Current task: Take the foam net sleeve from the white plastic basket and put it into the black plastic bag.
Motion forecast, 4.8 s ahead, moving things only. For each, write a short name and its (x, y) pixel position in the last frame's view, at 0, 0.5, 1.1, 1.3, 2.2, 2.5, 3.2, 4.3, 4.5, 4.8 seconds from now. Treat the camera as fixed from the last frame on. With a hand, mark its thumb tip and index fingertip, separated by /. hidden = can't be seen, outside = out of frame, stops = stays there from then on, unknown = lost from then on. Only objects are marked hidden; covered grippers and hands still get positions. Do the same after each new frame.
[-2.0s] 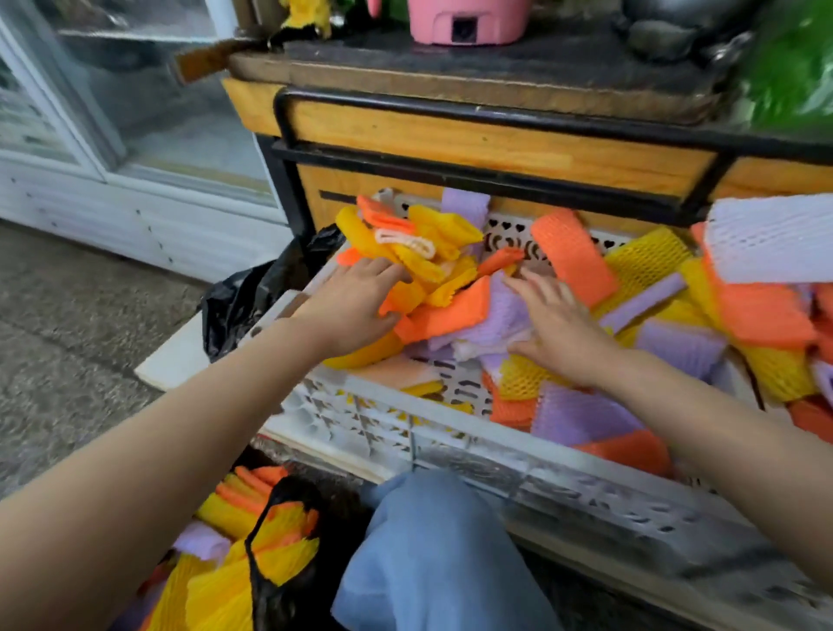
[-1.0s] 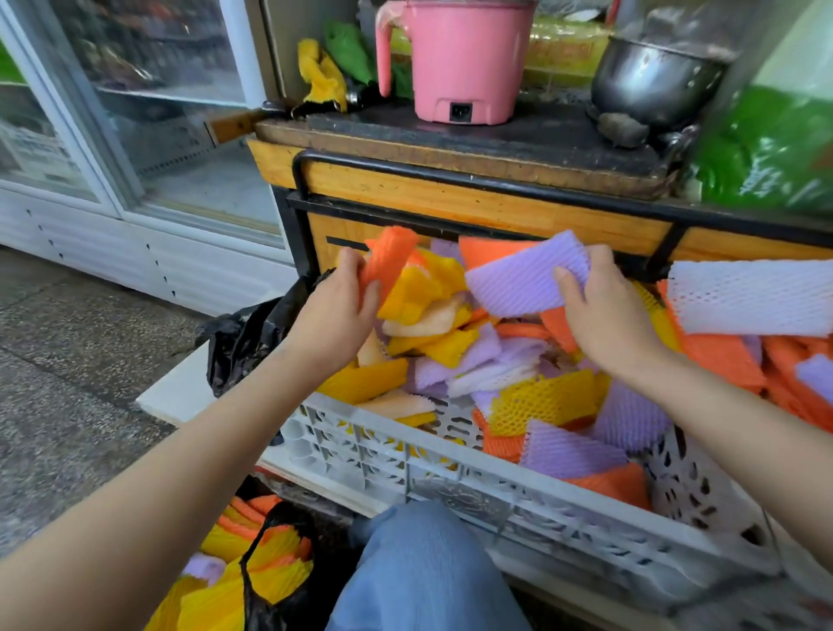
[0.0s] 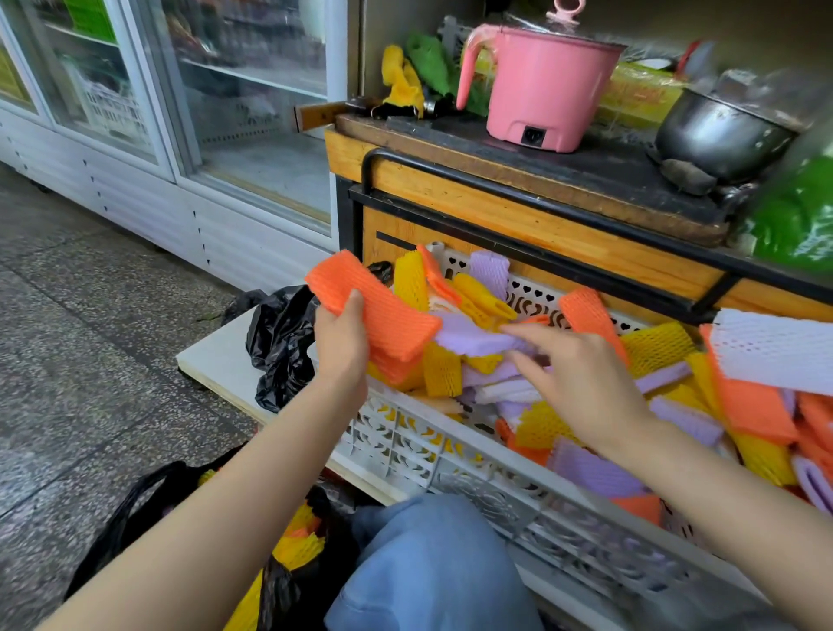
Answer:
bunch of orange, purple and yellow foam net sleeves: (377, 316) (435, 339) (405, 324) (403, 321) (428, 334) (406, 325) (242, 326) (142, 389) (123, 420) (169, 423)
left hand: (354, 289)/(358, 287) (443, 316)/(434, 315) (410, 319)/(384, 305) (408, 319)/(383, 303) (440, 321)/(409, 310) (397, 319)/(371, 306) (266, 330)/(210, 318) (162, 390)/(127, 382) (94, 430)/(126, 409) (149, 482)/(153, 434)
right hand: (509, 354)/(498, 326) (444, 408)/(451, 381) (456, 312)/(481, 275) (462, 329)/(471, 296) (463, 376)/(455, 357) (492, 330)/(495, 313) (321, 334)/(316, 305) (168, 422)/(194, 357) (106, 497)/(192, 371) (172, 465)/(233, 398)

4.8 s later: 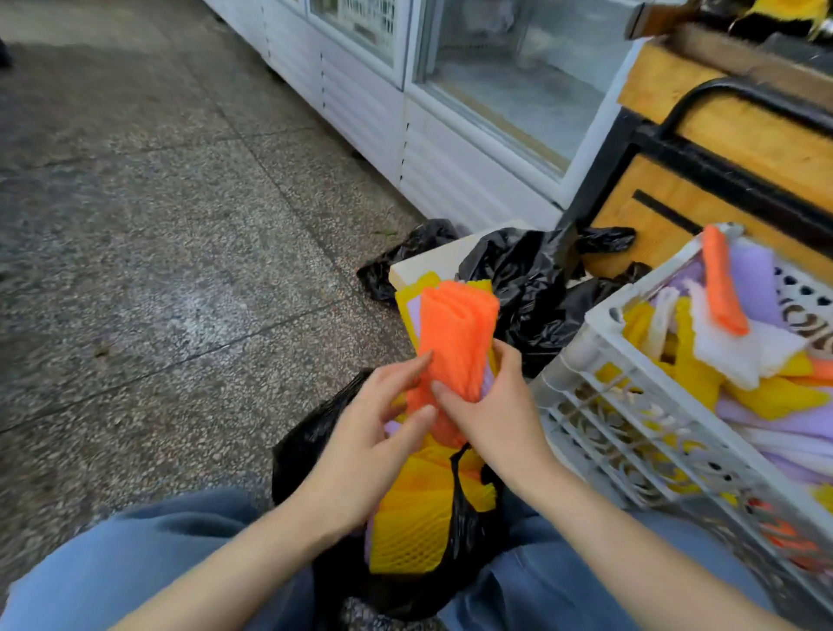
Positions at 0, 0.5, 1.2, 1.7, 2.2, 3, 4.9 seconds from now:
bunch of orange, purple and yellow foam net sleeves: (450, 349) (403, 429) (390, 456) (376, 431) (358, 445) (358, 423) (358, 423)
pair of white and orange foam net sleeves: (731, 325) (731, 325) (731, 325) (731, 325) (731, 325) (731, 325) (501, 324)
full black plastic bag: (397, 507) (386, 499) (370, 488) (363, 478) (368, 485) (394, 481) (394, 481)
left hand: (435, 403)/(434, 354) (353, 410)/(346, 380) (312, 372)/(315, 386) (320, 380)/(322, 393) (321, 392)/(323, 395) (702, 330)/(685, 311) (485, 330)/(472, 339)
right hand: (426, 385)/(481, 337) (393, 462)/(422, 396) (402, 469)/(393, 396) (339, 483)/(373, 431) (356, 467)/(358, 424) (811, 393)/(827, 353) (504, 414)/(491, 385)

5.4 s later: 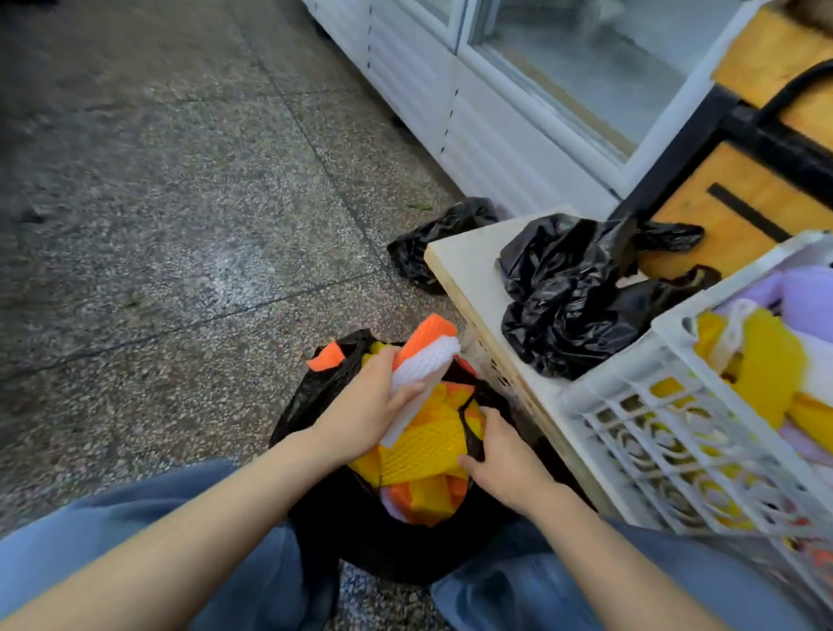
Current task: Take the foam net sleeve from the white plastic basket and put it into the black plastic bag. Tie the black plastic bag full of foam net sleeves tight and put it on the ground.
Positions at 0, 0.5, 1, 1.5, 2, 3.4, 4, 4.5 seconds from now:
pair of white and orange foam net sleeves: (420, 371) (441, 470) (407, 493) (407, 493) (407, 493) hidden hidden hidden
full black plastic bag: (397, 468) (386, 457) (381, 473) (378, 480) (380, 491) (381, 519) (390, 517) (388, 511)
left hand: (421, 378)/(409, 355) (425, 457)/(437, 436) (403, 421)/(394, 399) (342, 406)/(341, 426) (384, 477)/(377, 497) (371, 542)/(377, 543) (341, 464)/(353, 470) (382, 482)/(389, 492)
right hand: (455, 455)/(479, 408) (484, 418)/(489, 433) (458, 464)/(449, 456) (459, 446)/(438, 462) (409, 494)/(410, 472) (378, 544)/(387, 531) (391, 585)/(398, 588) (451, 489)/(447, 502)

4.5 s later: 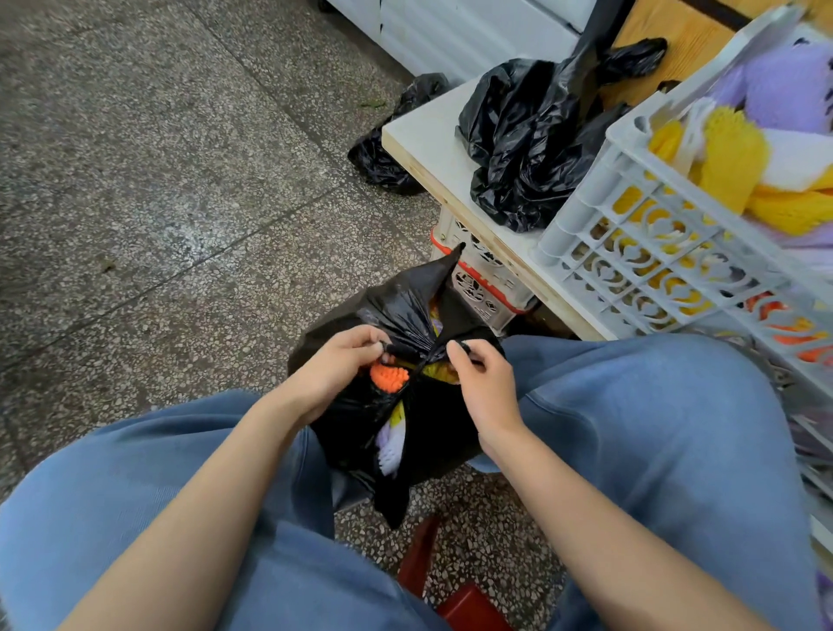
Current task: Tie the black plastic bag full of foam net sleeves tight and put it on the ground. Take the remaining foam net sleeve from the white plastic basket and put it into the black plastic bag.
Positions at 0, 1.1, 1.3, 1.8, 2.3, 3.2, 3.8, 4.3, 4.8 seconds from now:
full black plastic bag: (401, 384) (433, 379) (420, 369) (412, 373) (425, 374) (422, 357) stops
bunch of yellow, purple and white foam net sleeves: (733, 159) (733, 159) (733, 159) (733, 159) (733, 159) (733, 159) (733, 159) (773, 171) outside
left hand: (385, 350)/(392, 353) (364, 347)/(372, 347) (374, 328)/(390, 330) (404, 353)/(407, 352) (364, 353)/(378, 352) (527, 263)/(529, 252) (759, 150)/(765, 109) (769, 147)/(761, 121) outside
right hand: (448, 343)/(447, 354) (471, 340)/(466, 357) (482, 329)/(464, 341) (405, 367)/(387, 344) (402, 404)/(424, 406) (692, 237)/(668, 217) (815, 244)/outside outside outside

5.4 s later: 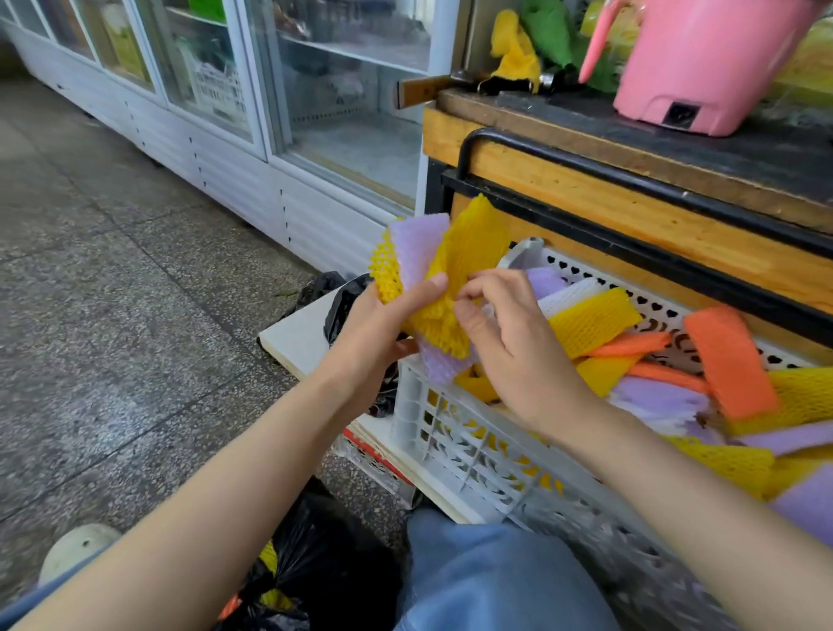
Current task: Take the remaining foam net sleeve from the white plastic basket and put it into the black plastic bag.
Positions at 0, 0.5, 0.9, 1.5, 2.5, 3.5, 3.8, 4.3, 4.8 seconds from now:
empty crumpled black plastic bag: (351, 312) (351, 312) (351, 312) (351, 312) (351, 312) (351, 312) (351, 312) (351, 312) (368, 321)
bunch of yellow, purple and white foam net sleeves: (440, 280) (436, 287) (416, 304) (390, 303) (463, 303) (386, 317) (318, 382) (362, 447) (365, 454)
left hand: (448, 286)/(444, 273) (406, 281)/(420, 286) (424, 275)/(423, 279) (394, 298)/(374, 283) (468, 304)/(438, 275) (399, 319)/(354, 310) (283, 385)/(300, 366) (317, 370)/(320, 357) (347, 349)/(338, 336)
right hand: (459, 289)/(457, 299) (460, 273)/(487, 244) (428, 292)/(439, 265) (497, 383)/(492, 365) (525, 356)/(512, 324) (439, 327)/(449, 321) (292, 435)/(348, 345) (348, 468)/(381, 428) (351, 478)/(386, 443)

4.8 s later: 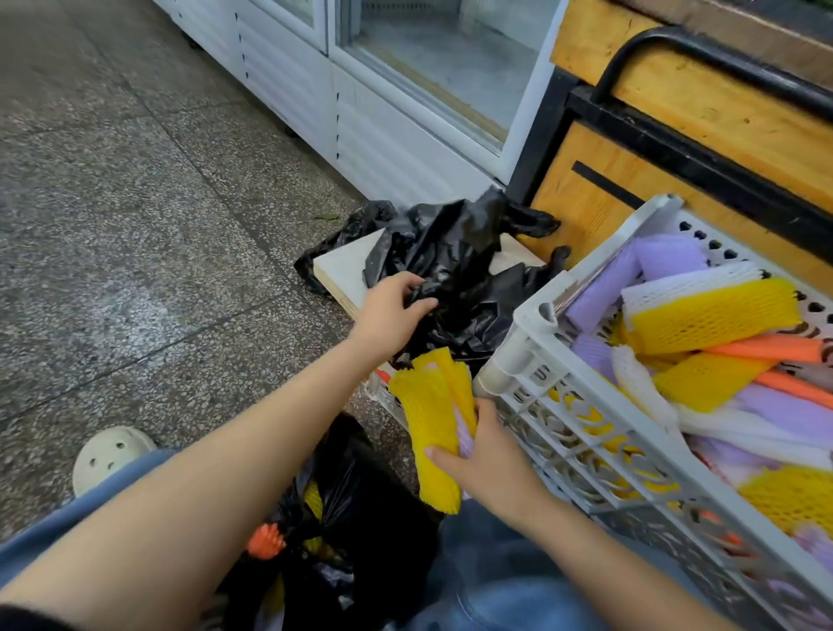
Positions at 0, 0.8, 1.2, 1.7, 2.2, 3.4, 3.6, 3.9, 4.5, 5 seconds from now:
empty crumpled black plastic bag: (449, 267) (232, 564) outside outside (248, 514) (298, 581) outside outside outside (288, 606)
bunch of yellow, purple and white foam net sleeves: (436, 423) (359, 475) outside (385, 574) (445, 381) (429, 470) (451, 459) (440, 521) (444, 426) (456, 470)
left hand: (425, 297)/(413, 279) (330, 627)/(303, 614) (277, 501)/(267, 462) (270, 524)/(264, 522) (239, 441)/(242, 423) (314, 574)/(288, 511) (287, 567)/(268, 586) (215, 504)/(206, 554) (209, 560)/(201, 561) (364, 569)/(336, 526)
right hand: (420, 448)/(456, 412) (339, 523)/(374, 437) outside/(338, 565) (369, 606)/(406, 545) (411, 438)/(478, 377) (419, 507)/(472, 436) (437, 495)/(489, 432) (447, 562)/(467, 444) (444, 465)/(496, 380) (457, 505)/(511, 417)

